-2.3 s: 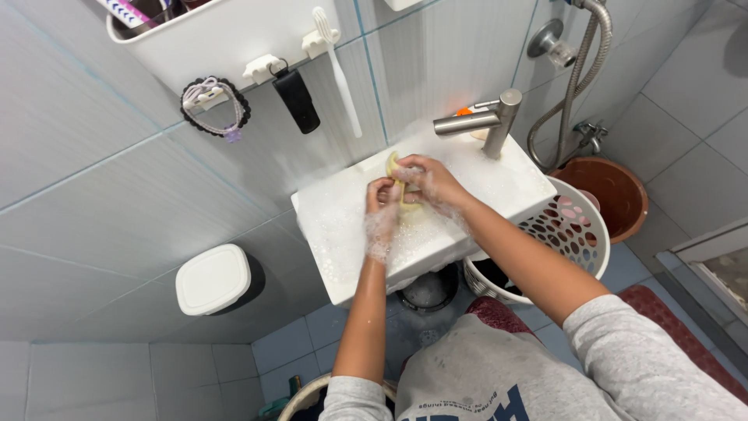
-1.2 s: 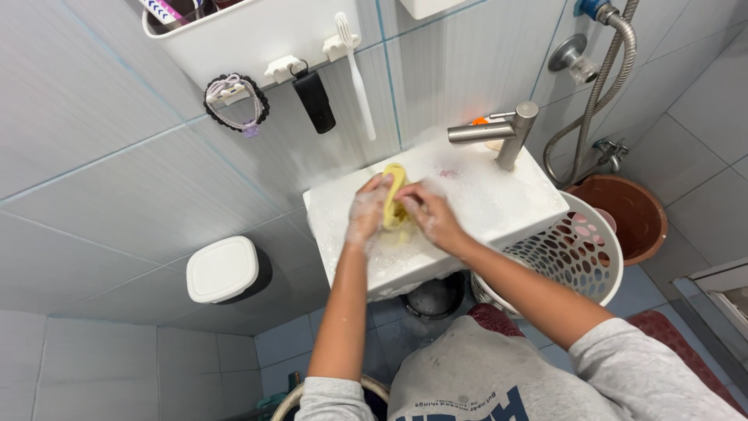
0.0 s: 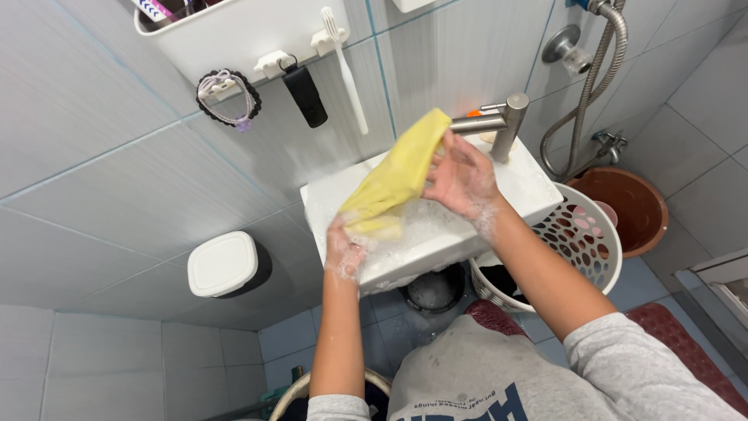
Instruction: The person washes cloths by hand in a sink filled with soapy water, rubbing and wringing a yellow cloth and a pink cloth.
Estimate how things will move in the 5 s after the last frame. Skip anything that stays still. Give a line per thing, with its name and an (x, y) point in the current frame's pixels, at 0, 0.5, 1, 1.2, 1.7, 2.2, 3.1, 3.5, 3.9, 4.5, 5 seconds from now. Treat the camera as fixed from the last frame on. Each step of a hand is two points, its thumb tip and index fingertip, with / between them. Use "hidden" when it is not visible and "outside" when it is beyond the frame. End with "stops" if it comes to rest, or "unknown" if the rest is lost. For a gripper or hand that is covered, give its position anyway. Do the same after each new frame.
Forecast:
yellow cloth: (395, 178) (379, 205) (384, 206) (393, 199) (396, 194) (389, 194) (395, 209) (395, 194) (393, 220) (400, 211) (388, 201)
left hand: (349, 213)/(361, 202) (325, 196)/(343, 181) (355, 185)/(378, 176) (376, 201)/(394, 190) (353, 207)/(362, 200) (332, 182)/(335, 188) (381, 226)/(376, 220) (345, 187)/(354, 184) (375, 209)/(389, 205) (379, 197)/(391, 192) (363, 178)/(369, 166)
right hand: (457, 135)/(427, 122) (423, 200)/(415, 178) (413, 208)/(417, 210) (406, 189)/(399, 200) (432, 159)/(421, 155) (433, 143)/(443, 130) (418, 205)/(409, 202) (425, 146)/(412, 139) (373, 185)/(369, 183) (361, 231)/(374, 234) (420, 220)/(417, 209)

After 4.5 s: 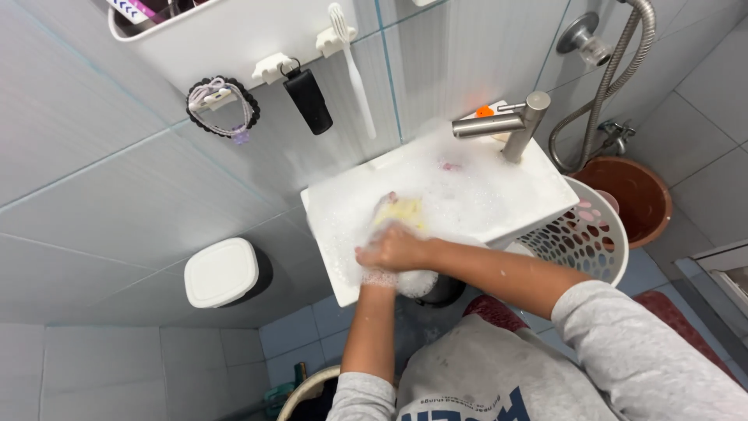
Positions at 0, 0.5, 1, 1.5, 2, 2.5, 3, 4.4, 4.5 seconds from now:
yellow cloth: (403, 214) (392, 209) (393, 209) (395, 209) (377, 213) (390, 233) (382, 209) (392, 236) (387, 222)
left hand: (381, 200)/(393, 195) (366, 188)/(371, 173) (372, 208)/(386, 196) (362, 202)/(374, 188) (362, 210)/(352, 187) (390, 228)/(386, 203) (349, 198)/(359, 189) (378, 213)/(378, 212) (367, 200)/(374, 197)
right hand: (363, 236)/(376, 238) (425, 226)/(421, 213) (392, 190)/(395, 168) (393, 158)/(384, 171) (394, 216)/(380, 204) (385, 224)/(374, 213) (399, 174)/(395, 174) (400, 202)/(398, 189) (380, 190)/(380, 176)

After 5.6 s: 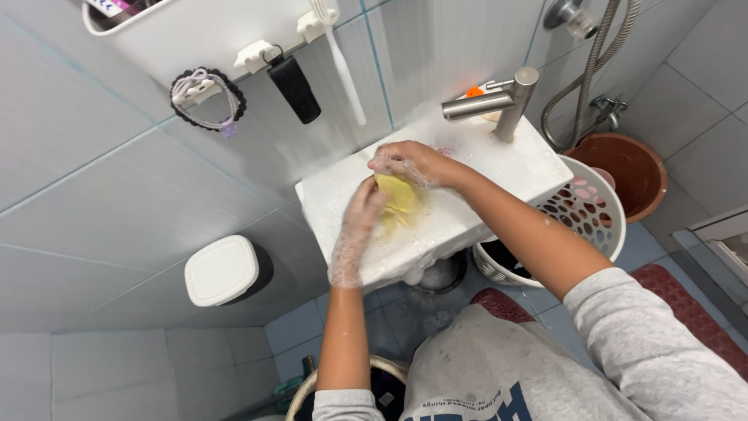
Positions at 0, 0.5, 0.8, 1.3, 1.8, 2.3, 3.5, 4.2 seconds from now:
yellow cloth: (397, 200) (374, 197) (390, 203) (388, 204) (396, 200) (386, 204) (394, 208) (413, 208)
left hand: (382, 189)/(384, 177) (339, 179)/(331, 169) (375, 200)/(369, 199) (365, 194)/(359, 198) (372, 195)/(371, 183) (354, 194)/(357, 185) (370, 192)/(389, 186) (401, 200)/(385, 195)
right hand: (373, 167)/(388, 178) (421, 184)/(414, 178) (417, 194)/(403, 185) (426, 191)/(418, 185) (418, 178)/(408, 168) (423, 193)/(412, 167) (384, 195)/(390, 188) (444, 201)/(436, 187)

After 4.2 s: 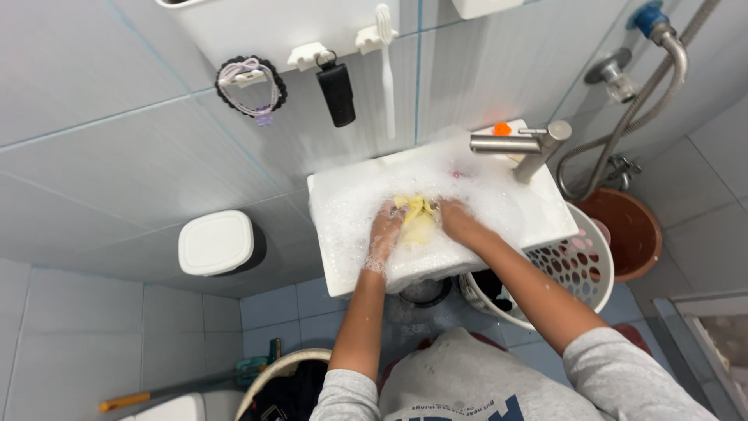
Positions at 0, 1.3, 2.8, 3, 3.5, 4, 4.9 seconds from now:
yellow cloth: (415, 216) (418, 218) (399, 210) (385, 206) (431, 220) (404, 221) (408, 221)
left hand: (407, 206)/(391, 198) (381, 197)/(378, 195) (398, 202)/(401, 189) (394, 202)/(396, 187) (434, 203)/(428, 160) (351, 194)/(372, 195) (385, 243)/(372, 234)
right hand: (446, 215)/(440, 201) (462, 219)/(460, 203) (402, 181)/(397, 191) (388, 233)/(371, 223) (430, 174)/(424, 181) (439, 186)/(442, 190) (450, 208)/(431, 202)

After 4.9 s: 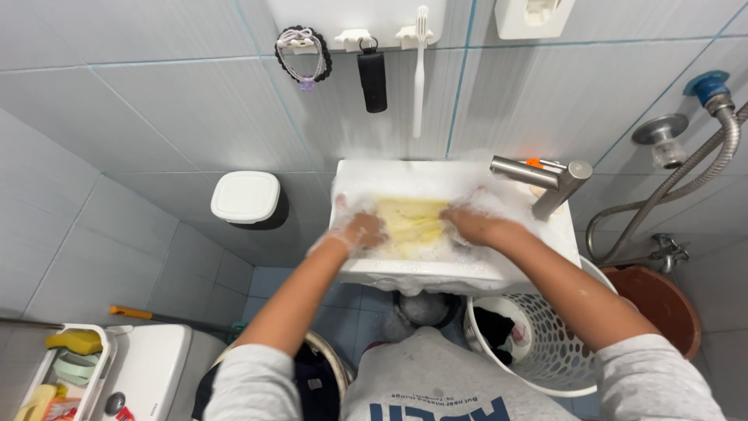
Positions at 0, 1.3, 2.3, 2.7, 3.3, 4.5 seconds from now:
yellow cloth: (411, 225) (409, 247) (421, 224) (413, 216) (419, 234) (422, 212)
left hand: (384, 238)/(377, 228) (406, 200)/(412, 192) (415, 235)/(414, 231) (391, 198)/(391, 185) (387, 230)/(388, 224) (383, 195)/(398, 192)
right hand: (454, 222)/(439, 214) (396, 215)/(387, 205) (438, 222)/(431, 216) (431, 200)/(425, 197) (454, 217)/(448, 217) (447, 211)/(452, 198)

